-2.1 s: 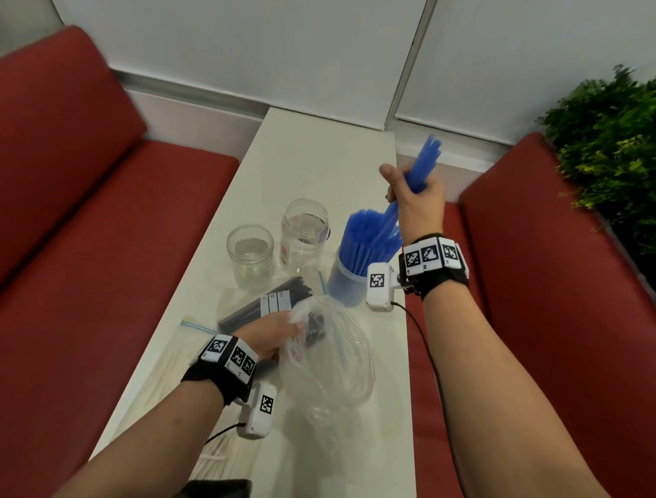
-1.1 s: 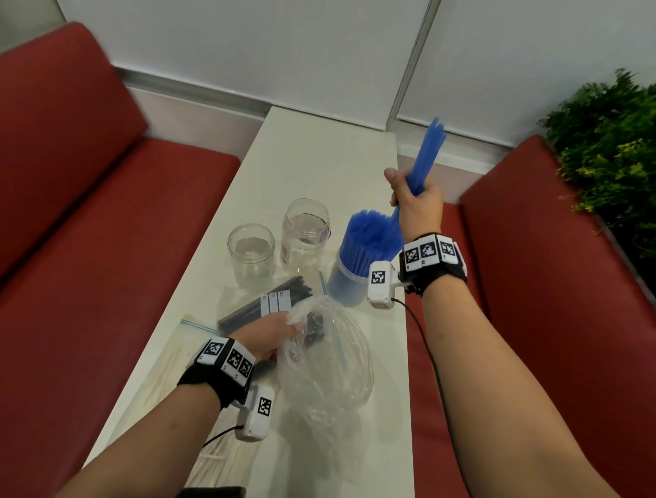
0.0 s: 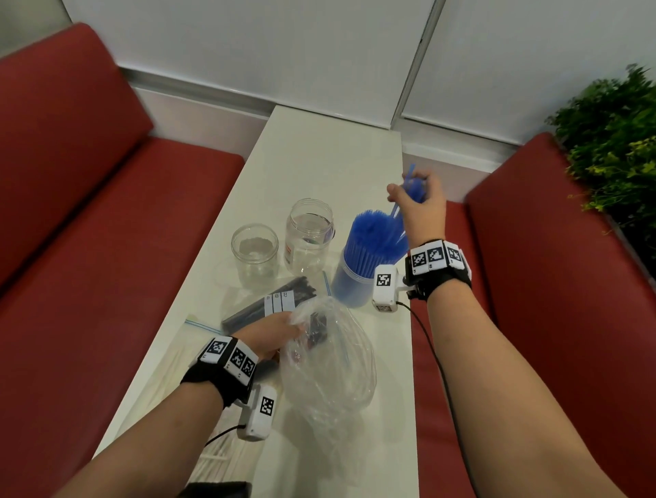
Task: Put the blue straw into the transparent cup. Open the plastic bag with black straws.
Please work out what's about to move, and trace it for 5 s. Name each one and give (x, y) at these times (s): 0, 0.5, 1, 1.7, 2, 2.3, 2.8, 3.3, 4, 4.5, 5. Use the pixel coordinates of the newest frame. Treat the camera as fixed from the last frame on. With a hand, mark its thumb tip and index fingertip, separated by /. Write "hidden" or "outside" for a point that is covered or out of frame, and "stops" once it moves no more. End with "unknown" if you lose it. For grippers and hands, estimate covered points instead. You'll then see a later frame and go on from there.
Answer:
empty clear plastic bag: (329, 368) (329, 368) (327, 368) (334, 368) (337, 370) (343, 364) (354, 364) (318, 357) (332, 342) (354, 347) (358, 311)
left hand: (305, 326)/(310, 333) (306, 327)/(311, 333) (302, 330)/(308, 333) (321, 306)/(339, 325) (329, 320)/(330, 311) (329, 314)/(309, 312) (305, 329)/(309, 318) (307, 302)/(336, 272) (297, 289)/(281, 276) (372, 290)/(374, 279) (275, 197)/(294, 219)
right hand: (392, 186)/(404, 177) (378, 195)/(399, 173) (369, 224)/(400, 210) (376, 310)/(359, 331) (361, 349)/(355, 343) (403, 339)/(391, 332) (432, 352)/(434, 336) (355, 359)/(359, 308) (418, 326)/(416, 320) (378, 281)/(379, 267) (473, 284)/(465, 295)

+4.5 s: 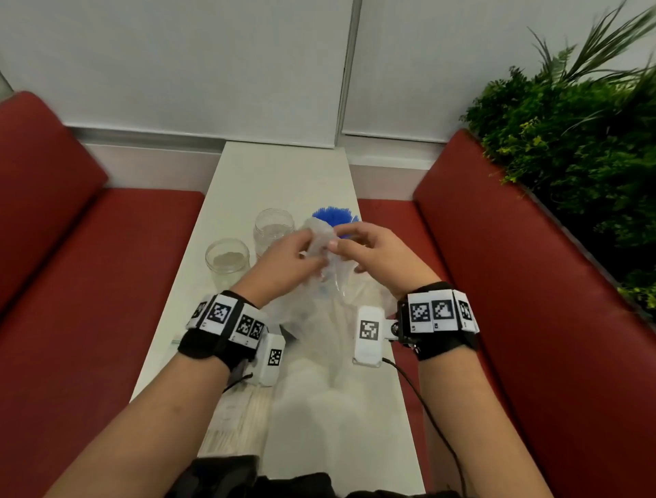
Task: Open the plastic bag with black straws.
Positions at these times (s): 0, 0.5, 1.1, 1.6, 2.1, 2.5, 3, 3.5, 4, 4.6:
empty clear plastic bag: (323, 303) (322, 277) (322, 271) (315, 272) (315, 263) (303, 275) (321, 286) (309, 300) (278, 298) (304, 291)
left hand: (329, 256)/(329, 248) (237, 196)/(256, 213) (259, 208)/(251, 203) (204, 205)/(217, 218) (207, 199)/(214, 198) (203, 194)/(209, 214) (277, 207)/(286, 225) (269, 236)/(263, 253) (256, 257)/(251, 257) (210, 250)/(211, 246)
right hand: (329, 242)/(330, 236) (406, 238)/(402, 248) (377, 255)/(391, 222) (397, 233)/(398, 237) (436, 215)/(428, 221) (428, 244)/(428, 245) (351, 209)/(348, 207) (402, 232)/(428, 216) (344, 223)/(346, 238) (401, 233)/(388, 252)

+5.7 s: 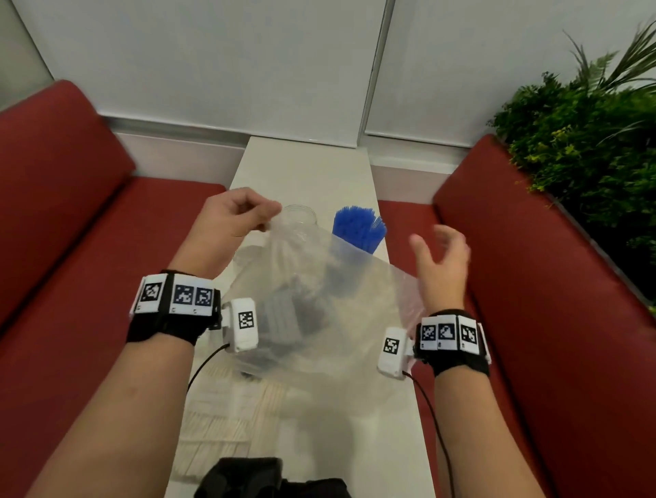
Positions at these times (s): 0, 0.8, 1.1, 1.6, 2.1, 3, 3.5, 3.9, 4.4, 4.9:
empty clear plastic bag: (323, 313) (333, 284) (329, 274) (334, 278) (360, 274) (331, 270) (340, 280) (334, 289) (323, 286) (311, 277)
left hand: (278, 206)/(273, 212) (245, 209)/(246, 212) (242, 183)/(246, 182) (261, 193)/(260, 185) (305, 240)/(311, 232) (260, 231)/(274, 235) (267, 237)/(278, 246) (263, 237)/(269, 241) (272, 210)/(274, 205) (255, 160)/(255, 149)
right hand: (413, 239)/(430, 228) (431, 204)/(425, 207) (422, 206)/(419, 212) (438, 198)/(433, 195) (470, 205)/(463, 210) (379, 288)/(376, 281) (392, 278)/(393, 277) (404, 268)/(439, 226) (411, 280)/(419, 250) (341, 257)/(335, 248)

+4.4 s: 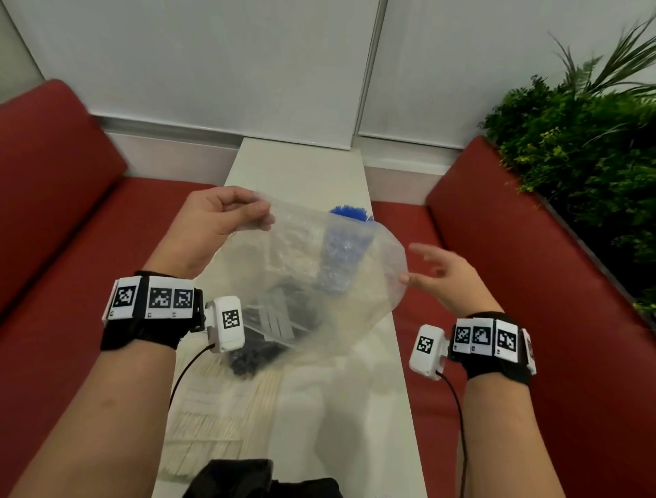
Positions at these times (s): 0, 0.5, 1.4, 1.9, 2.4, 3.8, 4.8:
empty clear plastic bag: (313, 282) (302, 274) (345, 335) (367, 399) (366, 402) (336, 418) (336, 418)
zip bag of black straws: (275, 321) (275, 321) (275, 321) (275, 321) (283, 313) (262, 313) (281, 310)
left hand: (263, 207)/(264, 203) (244, 158)/(245, 147) (324, 319)/(317, 330) (335, 389)/(331, 373) (308, 342)/(308, 343) (261, 263)/(262, 279) (262, 279)/(258, 285)
right hand: (401, 277)/(409, 248) (332, 255)/(325, 246) (373, 351)/(372, 354) (391, 393)/(418, 363) (350, 392)/(338, 377) (259, 292)/(261, 293) (311, 292)/(310, 294)

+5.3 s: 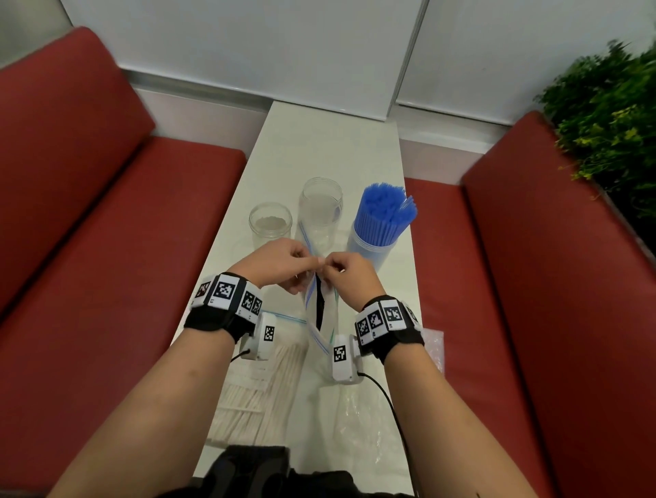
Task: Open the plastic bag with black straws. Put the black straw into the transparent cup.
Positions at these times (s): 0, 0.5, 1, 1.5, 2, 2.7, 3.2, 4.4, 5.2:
zip bag of black straws: (321, 303) (312, 298) (313, 289) (307, 294) (299, 293) (301, 293) (304, 303) (289, 297) (288, 284)
left hand: (324, 260)/(311, 271) (262, 246)/(258, 260) (283, 264)/(285, 273) (286, 279)/(282, 288) (293, 241)/(290, 261) (287, 266)/(280, 270) (271, 292)/(283, 291) (266, 269)/(276, 276) (269, 260)/(280, 266)
right hand: (324, 267)/(324, 278) (373, 256)/(368, 265) (313, 281)/(317, 286) (301, 316)/(314, 311) (299, 301)/(297, 295) (307, 262)/(301, 270) (334, 256)/(298, 284) (299, 291)/(295, 278) (297, 236)/(301, 233)

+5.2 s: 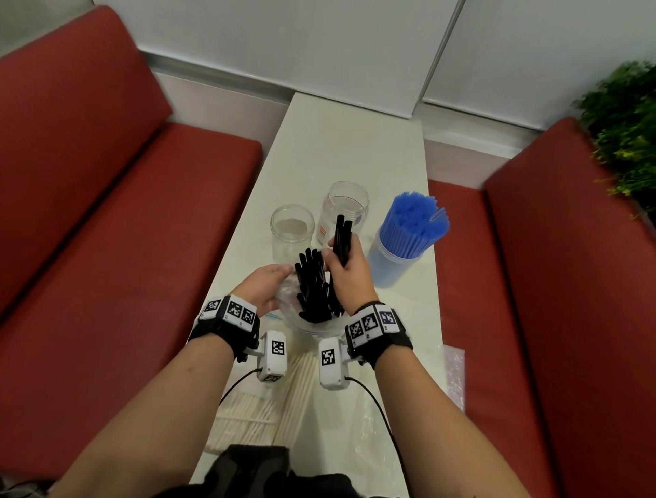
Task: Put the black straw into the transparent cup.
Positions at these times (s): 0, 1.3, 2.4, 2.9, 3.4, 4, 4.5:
zip bag of black straws: (313, 298) (319, 281) (320, 291) (319, 292) stops
small bunch of black straws: (341, 252) (350, 193) (335, 217) (340, 223) (345, 226) stops
left hand: (292, 268)/(302, 274) (296, 250)/(305, 260) (293, 261)/(304, 269) stops
right hand: (325, 248)/(329, 244) (336, 185)/(344, 182) (349, 214)/(339, 204) (349, 212)/(344, 215) (320, 309)/(317, 282) (314, 290)/(319, 280) (317, 270)/(321, 264)

